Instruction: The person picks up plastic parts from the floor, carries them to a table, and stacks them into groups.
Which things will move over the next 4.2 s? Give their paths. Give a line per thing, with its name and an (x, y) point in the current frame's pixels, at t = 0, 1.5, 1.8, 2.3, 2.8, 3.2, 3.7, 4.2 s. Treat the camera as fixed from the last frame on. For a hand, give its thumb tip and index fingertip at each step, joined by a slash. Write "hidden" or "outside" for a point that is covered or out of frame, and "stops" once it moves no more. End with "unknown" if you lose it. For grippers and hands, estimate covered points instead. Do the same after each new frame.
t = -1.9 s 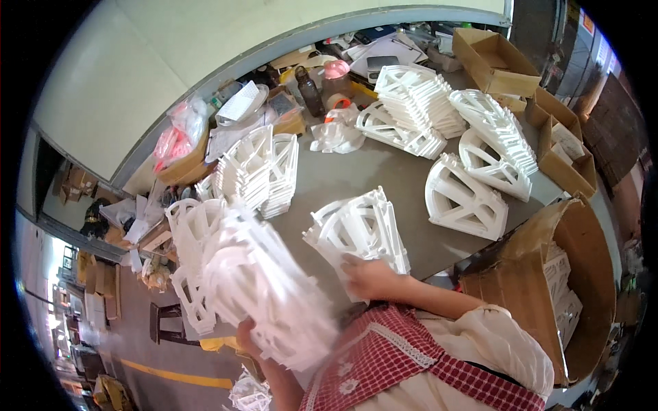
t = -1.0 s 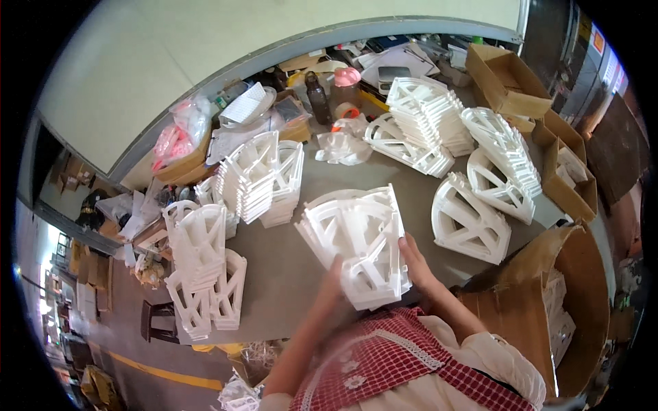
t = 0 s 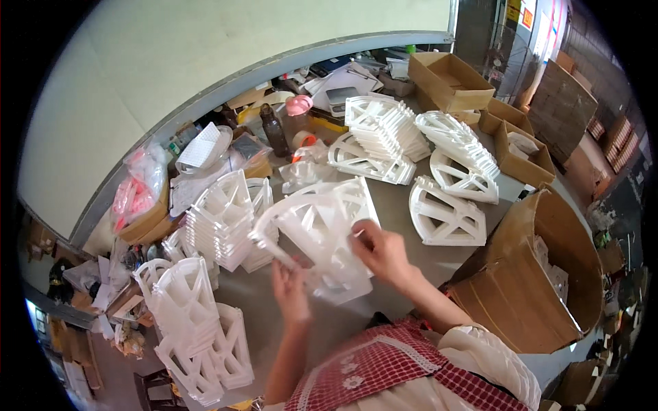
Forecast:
white plastic fan-shaped frame: (308, 234) (302, 321) stops
white plastic fan-shaped frame: hidden (417, 292) (437, 295) (452, 296) (452, 296) (452, 296) hidden hidden
white plastic fan-shaped frame: hidden (351, 223) (363, 238) (409, 262) (421, 295) (415, 297) (408, 285) (407, 283)
left hand: (294, 268)/(283, 256) (354, 278)/(360, 251) (363, 286)/(373, 268) (380, 331)/(392, 323) (354, 290)/(375, 268) (345, 275)/(364, 249) (341, 272)/(358, 246) (341, 273)/(355, 244)
right hand: (353, 242)/(358, 235) (432, 285)/(433, 281) (424, 274)/(416, 270) (453, 290)/(445, 281) (466, 311)/(461, 301) (456, 314)/(451, 306) (440, 313)/(439, 305) (439, 309)/(438, 303)

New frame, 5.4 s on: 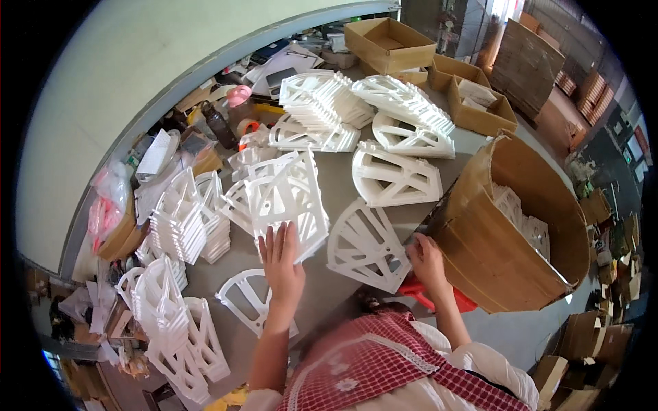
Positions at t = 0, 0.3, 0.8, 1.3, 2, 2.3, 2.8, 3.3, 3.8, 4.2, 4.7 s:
white plastic fan-shaped frame: (288, 203) (254, 229) (257, 315) (269, 313) (269, 317) (269, 317) hidden hidden hidden hidden hidden
white plastic fan-shaped frame: hidden hidden (278, 215) (278, 215) (285, 203) (290, 210) (262, 317) (260, 319) (264, 319) stops
left hand: (290, 256)/(289, 226) (249, 302)/(241, 276) (294, 353)/(279, 336) (258, 347)/(250, 343) (254, 333)/(248, 337) (254, 333)/(247, 335) stops
right hand: (408, 249)/(411, 239) (326, 274)/(316, 264) (280, 297)/(279, 298) (295, 289)/(293, 291) (317, 225)/(313, 247) (331, 231)/(332, 238) (305, 321)/(312, 326) (298, 323)/(310, 318) (304, 321)/(317, 317) (299, 309)/(315, 311) (295, 303)/(304, 298)

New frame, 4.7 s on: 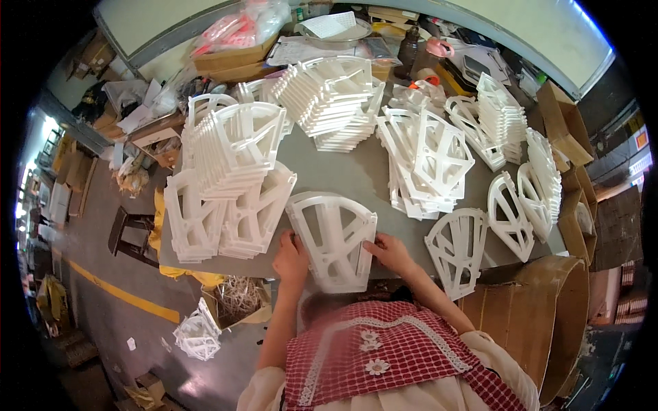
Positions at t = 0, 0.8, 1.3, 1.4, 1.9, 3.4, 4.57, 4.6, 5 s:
white plastic fan-shaped frame: (442, 152) (442, 152) (445, 152) (442, 152) (475, 125) (446, 248) (466, 246) stops
white plastic fan-shaped frame: hidden hidden hidden hidden hidden (433, 164) (451, 159) (449, 158) (336, 222)
right hand: (366, 244)/(371, 246) (358, 237)/(370, 237) (424, 149)/(433, 153) (413, 146)/(425, 147) (495, 151)/(495, 149) (470, 249)/(475, 251) (475, 200)/(476, 194) (469, 205)/(474, 198) (345, 260)/(343, 251)

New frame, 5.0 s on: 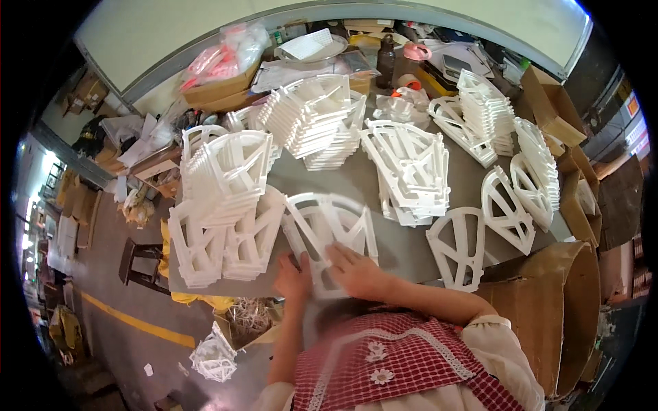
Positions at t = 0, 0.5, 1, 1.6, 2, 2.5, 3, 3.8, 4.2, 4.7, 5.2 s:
white plastic fan-shaped frame: hidden (403, 160) (403, 160) (390, 171) (333, 243) (331, 250) stops
white plastic fan-shaped frame: hidden hidden hidden hidden (404, 162) (404, 162) (426, 108) (412, 165) (421, 166) (457, 258) (461, 246)
right hand: (340, 274)/(338, 265) (327, 291)/(324, 279) (360, 225)/(361, 217) (372, 191)/(383, 180) (315, 258)/(321, 249) (343, 210)/(346, 194) (443, 134)/(446, 132) (436, 184)/(442, 186) (446, 188)/(449, 195) (476, 287)/(480, 286) (476, 274)/(480, 275)

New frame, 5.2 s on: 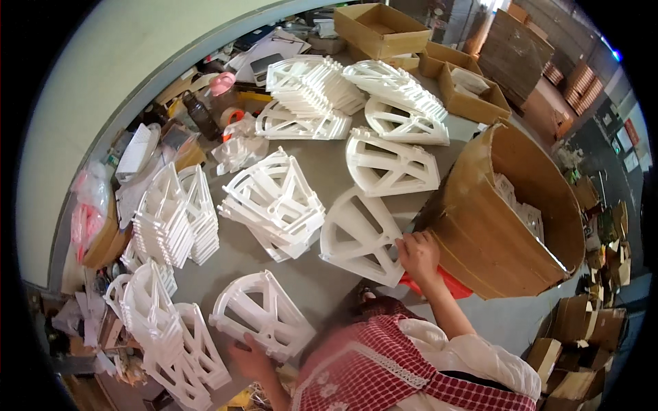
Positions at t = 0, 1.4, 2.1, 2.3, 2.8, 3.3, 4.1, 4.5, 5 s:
white plastic fan-shaped frame: (276, 195) (256, 224) (264, 312) stops
white plastic fan-shaped frame: hidden hidden (270, 204) (270, 204) (251, 183) (278, 201) (285, 197) (355, 242) (363, 235)
left hand: (247, 336)/(236, 341) (255, 329)/(243, 337) (256, 325)/(243, 337) (255, 325)/(241, 338) (255, 327)/(240, 338) (252, 328)/(236, 339) stops
right hand: (401, 242)/(406, 240) (274, 262)/(263, 240) (281, 327)/(263, 320) (258, 268)/(249, 256) (278, 167)/(283, 168) (303, 180)/(305, 178) (314, 189)/(315, 182) (380, 235)/(381, 234) (388, 223)/(387, 216)

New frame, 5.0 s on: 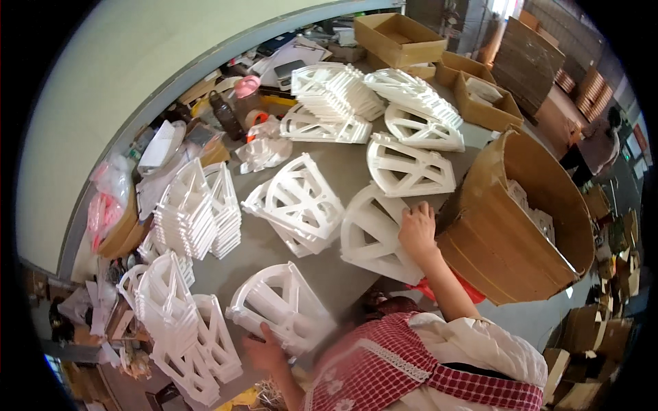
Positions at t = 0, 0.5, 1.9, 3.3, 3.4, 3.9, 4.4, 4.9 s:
white plastic fan-shaped frame: (302, 197) (295, 196) (275, 275) (287, 307) stops
white plastic fan-shaped frame: hidden hidden (284, 211) (277, 195) (272, 173) (292, 200) stops
right hand: (405, 223)/(404, 217) (317, 182)/(323, 181) (275, 296)/(268, 288) (291, 204)/(294, 197) (295, 169)/(301, 168) (329, 189)/(330, 189) (332, 194)/(332, 190) (325, 189)/(328, 183)

